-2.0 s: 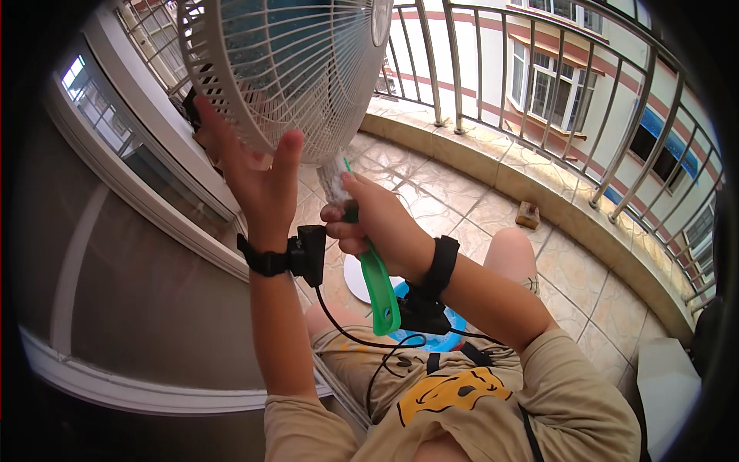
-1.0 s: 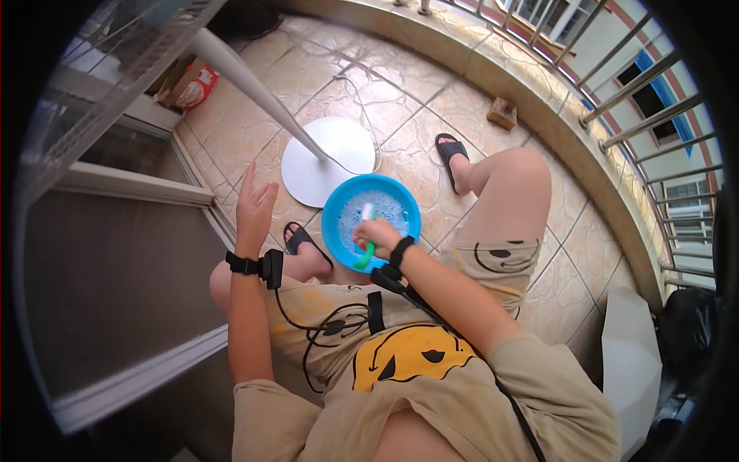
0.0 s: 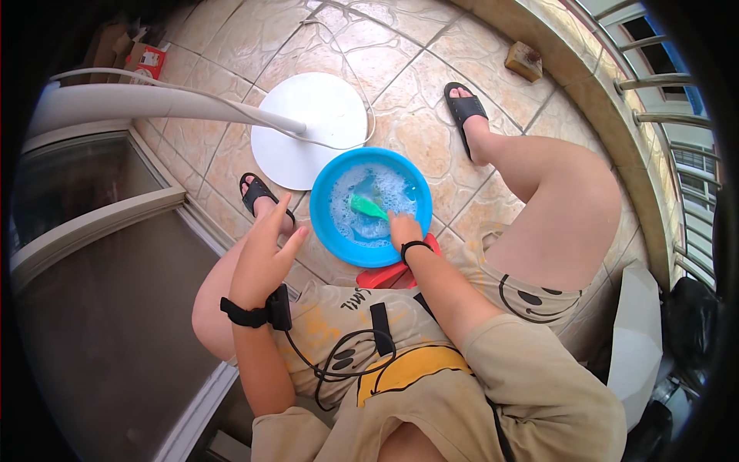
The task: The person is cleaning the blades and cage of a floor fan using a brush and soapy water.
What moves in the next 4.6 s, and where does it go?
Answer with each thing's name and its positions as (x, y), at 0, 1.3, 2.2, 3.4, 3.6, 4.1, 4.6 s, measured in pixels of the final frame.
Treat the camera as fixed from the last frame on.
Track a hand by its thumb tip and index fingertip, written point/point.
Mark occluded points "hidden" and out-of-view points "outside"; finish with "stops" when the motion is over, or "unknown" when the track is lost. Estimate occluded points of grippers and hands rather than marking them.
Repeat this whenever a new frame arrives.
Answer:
green scrub brush: (379, 213) (382, 199) (389, 194) (376, 222) (372, 230) (378, 223) (388, 221)
left hand: (303, 229)/(287, 195) (298, 238)/(282, 207) (305, 237)/(287, 204) (333, 221)/(315, 190) (342, 219)/(325, 188) (339, 217)/(324, 183) (344, 206)/(334, 170)
right hand: (393, 224)/(390, 217) (391, 219)/(393, 212) (397, 212)/(399, 208) (392, 225)/(391, 224) (380, 238)/(391, 234) (393, 228)/(396, 226) (396, 226)/(398, 225)

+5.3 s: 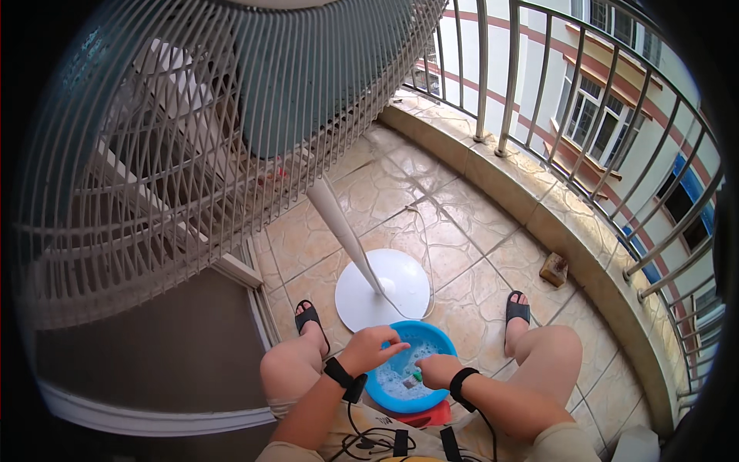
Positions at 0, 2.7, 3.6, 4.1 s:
green scrub brush: (417, 375) (422, 372) (442, 362) (448, 360)
left hand: (404, 345)/(395, 344) (406, 342)/(407, 326) (401, 343)/(403, 327) (400, 343)/(399, 328)
right hand: (427, 374)/(418, 368) (420, 377)/(423, 366) (451, 357)/(452, 359) (454, 355)/(456, 356)

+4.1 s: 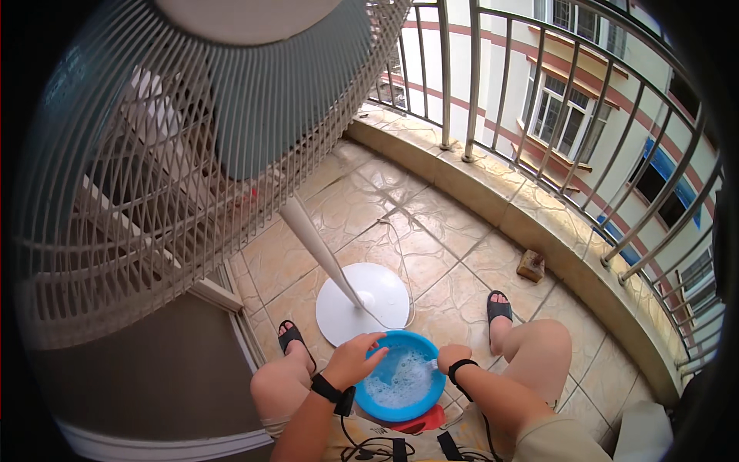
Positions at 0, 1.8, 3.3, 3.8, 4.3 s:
green scrub brush: (436, 364) (421, 369) (409, 359) (498, 272) (636, 25)
white pedestal fan with blue blades: (219, 121) (219, 121) (203, 34) (235, 131) hidden
right hand: (442, 359)/(444, 359) (433, 358)/(437, 357) (415, 356)/(410, 365) (497, 303)/(479, 307) unknown

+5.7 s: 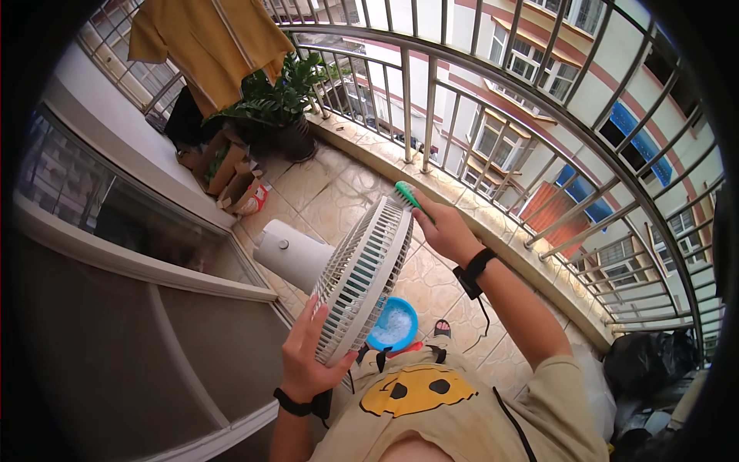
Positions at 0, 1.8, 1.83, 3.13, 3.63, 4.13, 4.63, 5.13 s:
green scrub brush: (418, 208) (391, 202) (389, 203) (370, 227) (355, 212) (370, 229) (382, 222) (392, 227)
white pedestal fan with blue blades: (360, 277) (340, 262) (339, 261) (331, 260) (328, 263) (329, 257) (333, 257) (341, 261)
left hand: (351, 351)/(323, 305) (332, 341)/(285, 295) (332, 340)/(285, 294) (325, 348)/(268, 307) (320, 346)/(261, 307) (322, 338)/(263, 300) (329, 336)/(269, 296) (331, 342)/(277, 297)
right hand: (412, 217)/(409, 192) (388, 211)/(390, 194) (389, 209)/(390, 194) (367, 231)/(366, 224) (350, 236)/(360, 194) (367, 238)/(373, 217) (376, 236)/(385, 209) (388, 239)/(396, 214)

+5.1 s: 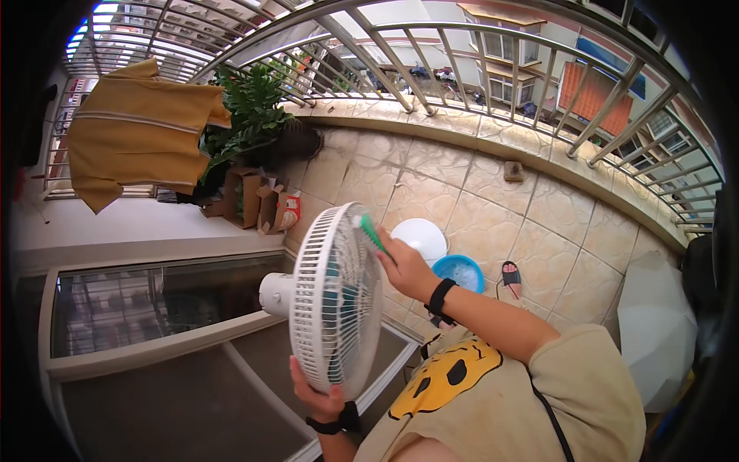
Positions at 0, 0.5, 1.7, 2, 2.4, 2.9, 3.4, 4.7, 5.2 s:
green scrub brush: (378, 240) (490, 248) (462, 196) (453, 220) (415, 292) (412, 297) (377, 227) (379, 259) (399, 261)
white pedestal fan with blue blades: (335, 300) (333, 301) (327, 307) (304, 312) (294, 306) (308, 296) (311, 286) (310, 285) (317, 275)
left hand: (337, 389)/(289, 356) (330, 384)/(283, 357) (266, 331)/(255, 335) (218, 321)/(221, 322) (207, 305)/(210, 303) (221, 297)/(230, 306) (237, 278)/(237, 289) (250, 276)/(243, 295) (259, 269)/(250, 288)
right hand: (378, 255)/(377, 224) (489, 257)/(488, 230) (443, 187)/(439, 185) (437, 203)/(435, 211) (398, 276)/(395, 283) (392, 278)/(389, 284) (355, 211)/(350, 215) (365, 247)/(362, 236) (376, 245)/(374, 233)

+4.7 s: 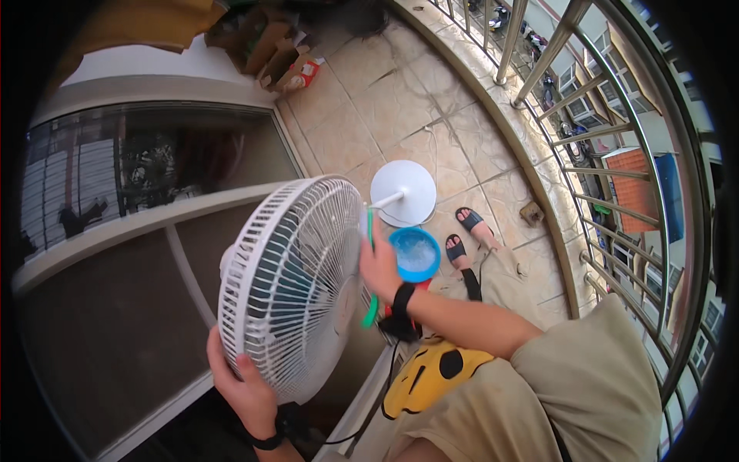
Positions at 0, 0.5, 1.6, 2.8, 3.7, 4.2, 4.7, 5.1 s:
green scrub brush: (372, 266) (389, 290) (539, 211) (513, 275) (386, 247) (405, 208) (359, 277) (361, 216)
white pedestal fan with blue blades: (291, 286) (303, 277) (332, 306) (332, 306) (332, 299) (327, 291) (314, 287) (308, 284)
left hand: (239, 347)/(219, 323) (251, 341)/(229, 319) (318, 428)/(219, 376) (309, 390)/(279, 381) (333, 377)/(266, 363) (328, 378)/(261, 363) (320, 373)/(251, 360) (309, 364)/(243, 354)
right hand: (366, 247)/(370, 222) (378, 257)/(385, 235) (560, 190)/(556, 180) (538, 264)/(523, 257) (403, 255)/(380, 226) (400, 223)/(396, 186) (366, 296)/(352, 265) (363, 246)/(342, 216)

